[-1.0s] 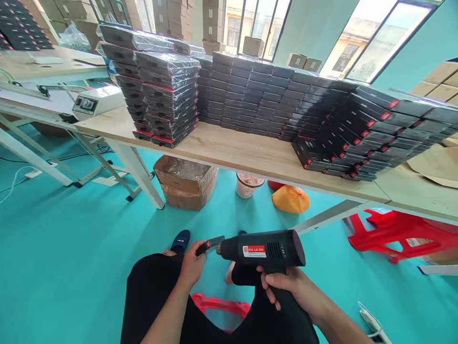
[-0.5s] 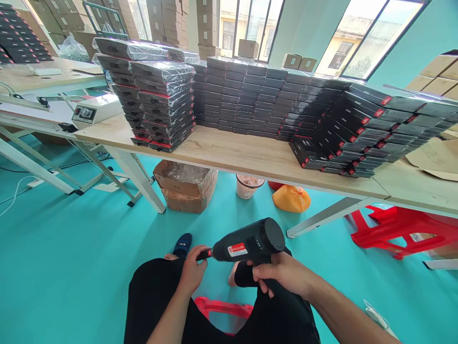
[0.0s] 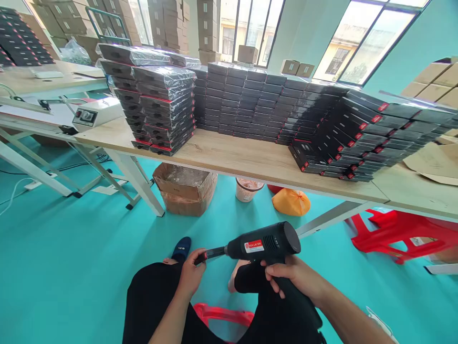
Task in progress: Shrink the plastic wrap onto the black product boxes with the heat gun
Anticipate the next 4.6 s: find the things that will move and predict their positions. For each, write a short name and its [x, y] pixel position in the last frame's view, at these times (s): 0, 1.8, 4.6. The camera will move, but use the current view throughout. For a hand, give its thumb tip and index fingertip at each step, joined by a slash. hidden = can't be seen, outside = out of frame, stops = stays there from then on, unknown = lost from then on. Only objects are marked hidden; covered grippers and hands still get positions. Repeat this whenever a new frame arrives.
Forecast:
black heat gun: [268, 246] [266, 275] [244, 267]
black product box in plastic wrap: [210, 254] [187, 273] [194, 267]
left hand: [206, 263]/[206, 251] [174, 249]/[189, 247] [187, 249]/[192, 249]
right hand: [266, 266]/[262, 269] [265, 302]/[261, 305] [253, 299]/[249, 297]

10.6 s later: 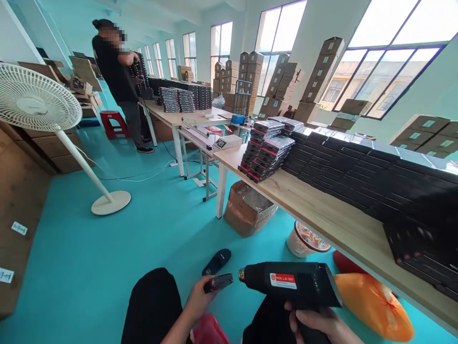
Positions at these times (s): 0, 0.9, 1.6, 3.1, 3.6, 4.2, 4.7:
black heat gun: [295, 285] [279, 277] [285, 292] [259, 241] [249, 257] [277, 282] [258, 286]
black product box in plastic wrap: [219, 283] [220, 288] [200, 272] [207, 278] [201, 276] [205, 267] [212, 267]
left hand: [222, 288]/[221, 281] [224, 296]/[225, 288] [198, 255]/[202, 261] [204, 248]/[215, 257] [201, 246]/[210, 251] [197, 246]/[213, 246] [207, 254]/[216, 259]
right hand: [295, 305]/[285, 309] [277, 300]/[274, 302] [296, 321]/[281, 324] [255, 263]/[253, 262] [252, 291]/[249, 283] [278, 300]/[269, 302] [262, 321]/[257, 321]

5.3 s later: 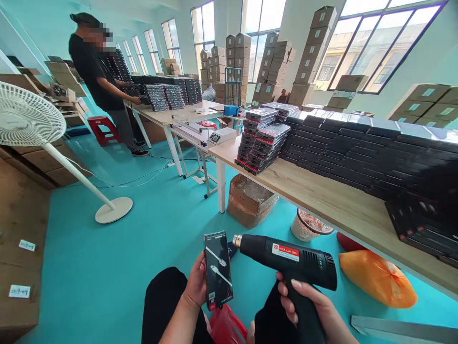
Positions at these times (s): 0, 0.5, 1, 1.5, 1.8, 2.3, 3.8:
black heat gun: [292, 261] [282, 253] [254, 288] [268, 228] [262, 270] [265, 263] [263, 256]
black product box in plastic wrap: [218, 269] [222, 274] [214, 261] [218, 269] [213, 265] [210, 259] [192, 247]
left hand: [209, 249]/[222, 248] [217, 253]/[227, 257] [207, 251]/[214, 254] [210, 252]/[215, 257] [206, 250]/[209, 254] [202, 247]/[207, 250] [179, 244]/[184, 240]
right hand: [291, 278]/[277, 277] [282, 270]/[271, 269] [269, 325]/[275, 334] [258, 250]/[257, 248] [277, 302]/[272, 295] [268, 301]/[264, 295] [261, 279]/[255, 276]

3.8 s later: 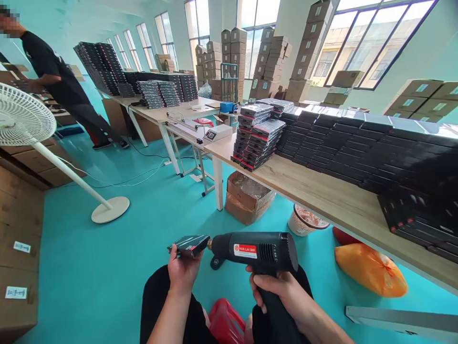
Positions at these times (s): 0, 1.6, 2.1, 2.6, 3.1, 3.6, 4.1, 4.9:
black heat gun: [259, 252] [259, 228] [263, 289] [286, 252] [262, 238] [246, 263] [252, 228] [252, 227]
black product box in plastic wrap: [190, 246] [214, 271] [200, 266] [205, 263] [208, 266] [202, 248] [207, 256] [204, 256]
left hand: [177, 244]/[182, 239] [209, 268]/[212, 256] [195, 248]/[200, 253] [200, 242]/[214, 238] [203, 242]/[215, 246] [200, 239]/[207, 240] [200, 238]/[211, 240] [197, 240]/[210, 234]
right hand: [256, 274]/[251, 272] [254, 245]/[251, 248] [271, 321]/[267, 320] [286, 265]/[275, 266] [267, 255]/[256, 259] [255, 293]/[255, 290] [255, 267]/[254, 267] [259, 262]/[256, 256]

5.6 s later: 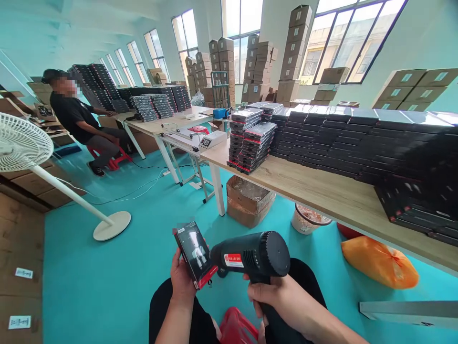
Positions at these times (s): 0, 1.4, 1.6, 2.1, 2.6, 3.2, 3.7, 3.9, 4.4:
black heat gun: [253, 257] [253, 249] [241, 258] [278, 252] [278, 250] [246, 250] [271, 238] [273, 237] [276, 229]
black product box in plastic wrap: [195, 254] [180, 249] [179, 250] [184, 250] [191, 252] [194, 253] [209, 247] [212, 246] [204, 253]
left hand: [182, 247]/[195, 235] [166, 247]/[177, 243] [168, 248]/[176, 244] [175, 250]/[177, 239] [186, 251]/[186, 243] [204, 258]/[202, 249] [204, 253]/[201, 244] [206, 252]/[204, 242] [200, 250]/[202, 241]
right hand: [247, 300]/[243, 294] [249, 279]/[244, 273] [241, 284]/[239, 281] [284, 277]/[273, 275] [280, 271]/[273, 271] [254, 278]/[251, 272] [268, 262]/[264, 259] [272, 259]/[267, 258] [270, 251]/[264, 251]

